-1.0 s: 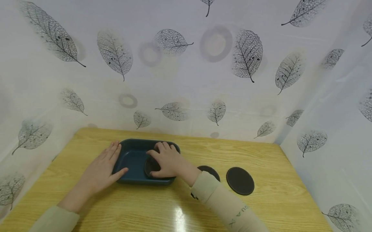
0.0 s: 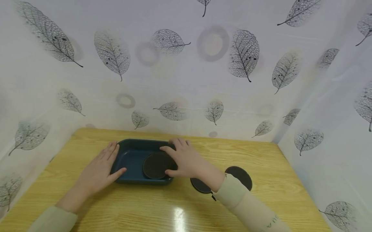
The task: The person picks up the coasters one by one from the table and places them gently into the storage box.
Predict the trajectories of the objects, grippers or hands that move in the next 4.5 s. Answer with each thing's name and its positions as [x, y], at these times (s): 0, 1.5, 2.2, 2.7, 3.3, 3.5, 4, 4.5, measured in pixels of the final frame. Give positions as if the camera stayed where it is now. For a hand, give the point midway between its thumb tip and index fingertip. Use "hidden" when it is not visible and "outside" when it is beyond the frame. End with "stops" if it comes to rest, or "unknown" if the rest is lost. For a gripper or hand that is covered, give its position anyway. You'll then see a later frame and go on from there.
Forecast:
round black coaster: [203, 180] [203, 180] [201, 179] [201, 179] [201, 178] [201, 177] [199, 173] [192, 160]
right hand: [162, 161] [188, 175] [191, 182] [192, 182] [193, 182] [193, 182] [192, 175] [186, 164]

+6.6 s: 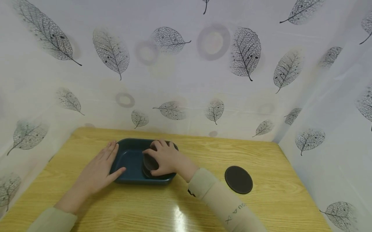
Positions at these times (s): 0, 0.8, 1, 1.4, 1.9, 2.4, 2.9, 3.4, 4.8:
right hand: [146, 163] [151, 163] [154, 163] [166, 162] [186, 164] [205, 164] [219, 166] [227, 172] [227, 179]

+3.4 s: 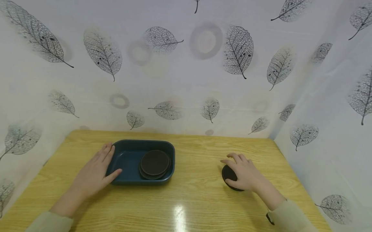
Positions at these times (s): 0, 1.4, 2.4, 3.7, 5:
round black coaster: [235, 178] [234, 176] [232, 175] [207, 161] [170, 150]
right hand: [223, 170] [224, 177] [224, 176] [201, 163] [164, 153]

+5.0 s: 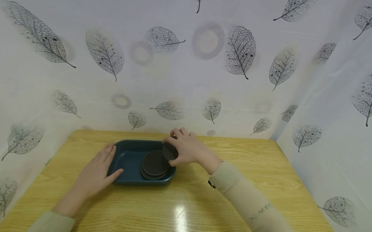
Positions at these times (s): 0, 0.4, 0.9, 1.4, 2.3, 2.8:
round black coaster: [171, 150] [160, 154] [151, 160] [151, 164] [154, 164] [156, 165]
right hand: [165, 153] [154, 156] [145, 163] [145, 167] [149, 166] [159, 163]

